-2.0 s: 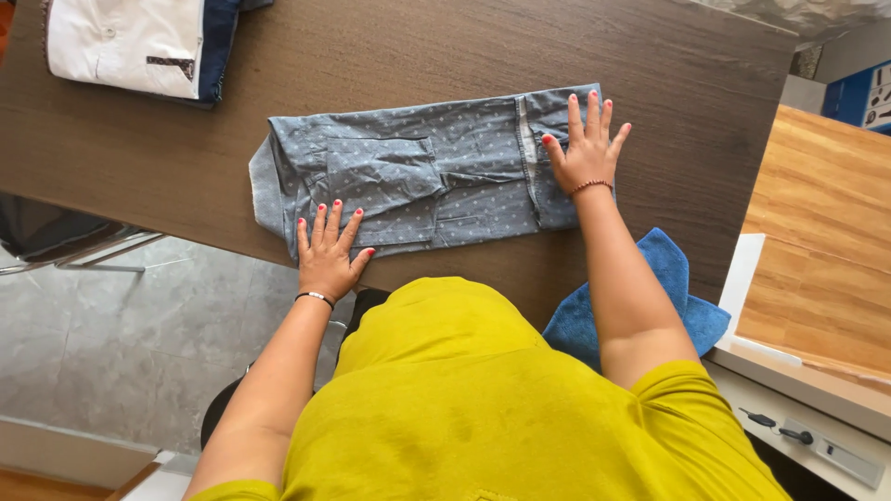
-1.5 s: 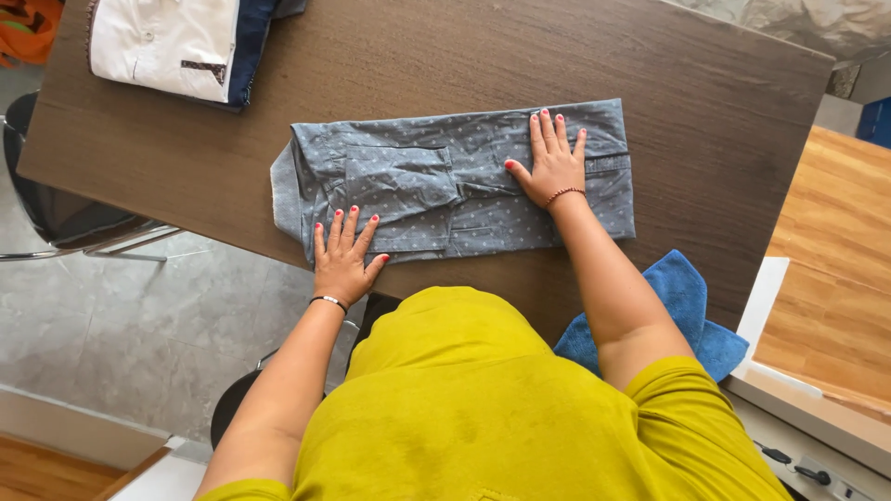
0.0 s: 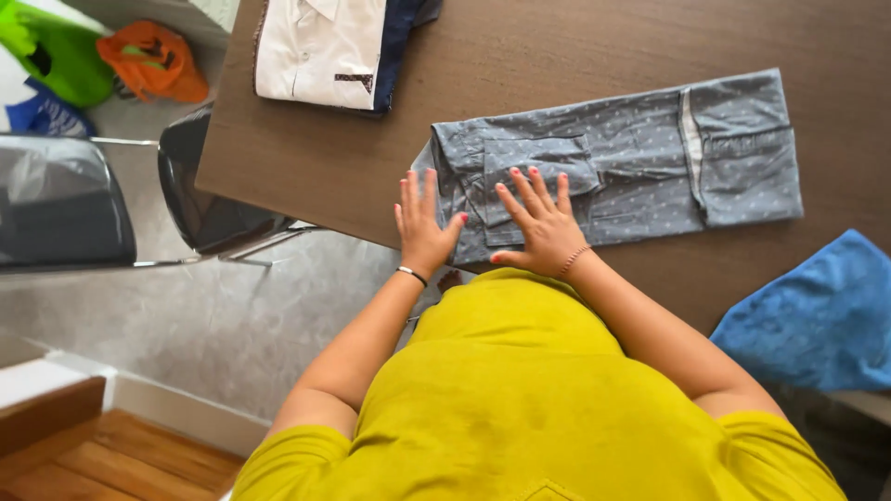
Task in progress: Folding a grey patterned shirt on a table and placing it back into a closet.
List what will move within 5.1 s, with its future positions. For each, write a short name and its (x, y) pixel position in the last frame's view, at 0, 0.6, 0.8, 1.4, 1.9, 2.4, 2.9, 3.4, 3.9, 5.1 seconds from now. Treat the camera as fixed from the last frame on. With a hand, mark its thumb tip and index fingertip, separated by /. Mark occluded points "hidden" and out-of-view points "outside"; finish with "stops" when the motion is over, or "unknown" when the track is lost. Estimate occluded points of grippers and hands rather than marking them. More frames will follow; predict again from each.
grey patterned shirt: (610, 170) (610, 170) (597, 171) (562, 225) (565, 239) (610, 230) (616, 217) (605, 220) (623, 209) (599, 212)
left hand: (463, 218)/(433, 175) (417, 191)/(411, 176) (411, 189)/(415, 174) (400, 236)/(421, 191) (468, 243)/(482, 233) (566, 209)/(582, 205) (594, 180)/(604, 170) (588, 167)/(593, 160) (530, 222)/(543, 175) (519, 292)/(549, 262)
right hand: (493, 265)/(499, 189) (445, 240)/(440, 209) (455, 229)/(449, 207) (507, 300)/(493, 280) (572, 318)/(559, 292) (678, 276)/(653, 258) (752, 209)/(687, 194) (692, 224)/(690, 227) (564, 282)/(588, 247) (641, 248)/(661, 208)

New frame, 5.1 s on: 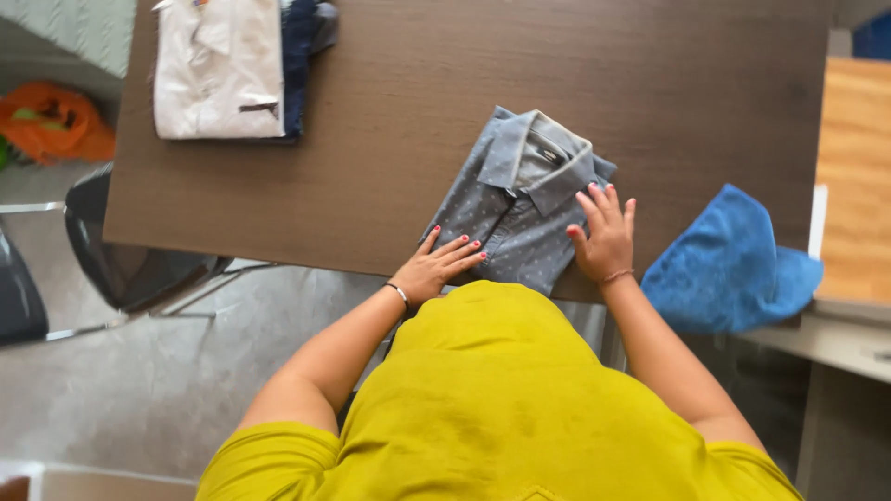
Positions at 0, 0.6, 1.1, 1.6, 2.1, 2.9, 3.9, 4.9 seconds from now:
grey patterned shirt: (518, 205) (526, 196) (526, 196) (526, 196) (526, 196) (526, 204) (491, 233) outside
left hand: (462, 292)/(484, 258) (485, 291)/(482, 249) (484, 296)/(482, 249) (482, 296)/(483, 246) (481, 296)/(480, 247) (452, 273)/(464, 244) (447, 209)/(448, 201) outside
right hand: (560, 230)/(572, 192) (446, 231)/(439, 190) (482, 182)/(482, 127) (514, 216)/(509, 171) (551, 192)/(557, 156) (503, 242)/(521, 199) (502, 274)/(519, 268) outside

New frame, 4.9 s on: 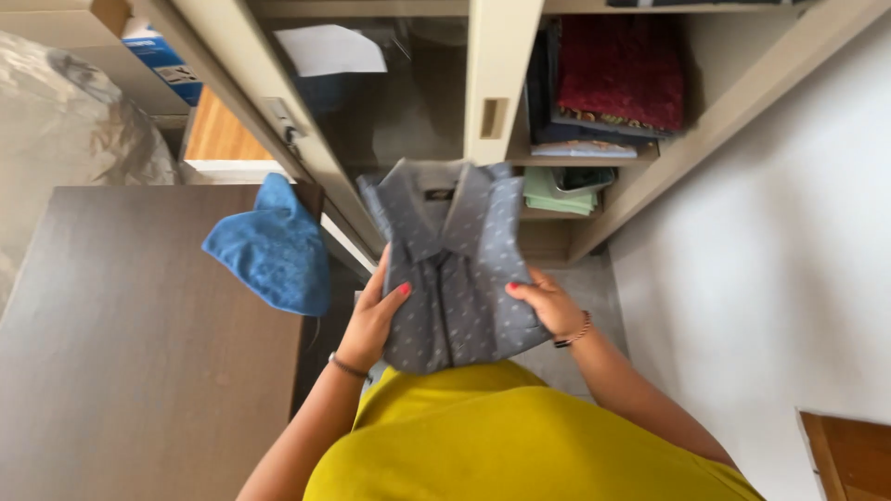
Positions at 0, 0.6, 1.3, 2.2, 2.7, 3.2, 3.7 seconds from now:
grey patterned shirt: (450, 267) (622, 223) (626, 110) (627, 59) hidden hidden hidden
left hand: (403, 286)/(387, 247) (574, 222)/(578, 186) (579, 126)/(583, 88) (579, 112)/(559, 68) (479, 311)/(454, 302) (426, 438)/(398, 430) outside
right hand: (505, 293)/(497, 275) (647, 275)/(654, 257) (666, 157)/(667, 151) (617, 104)/(617, 70) (582, 184)/(553, 186) (448, 306)/(432, 312) (379, 418)/(363, 430)

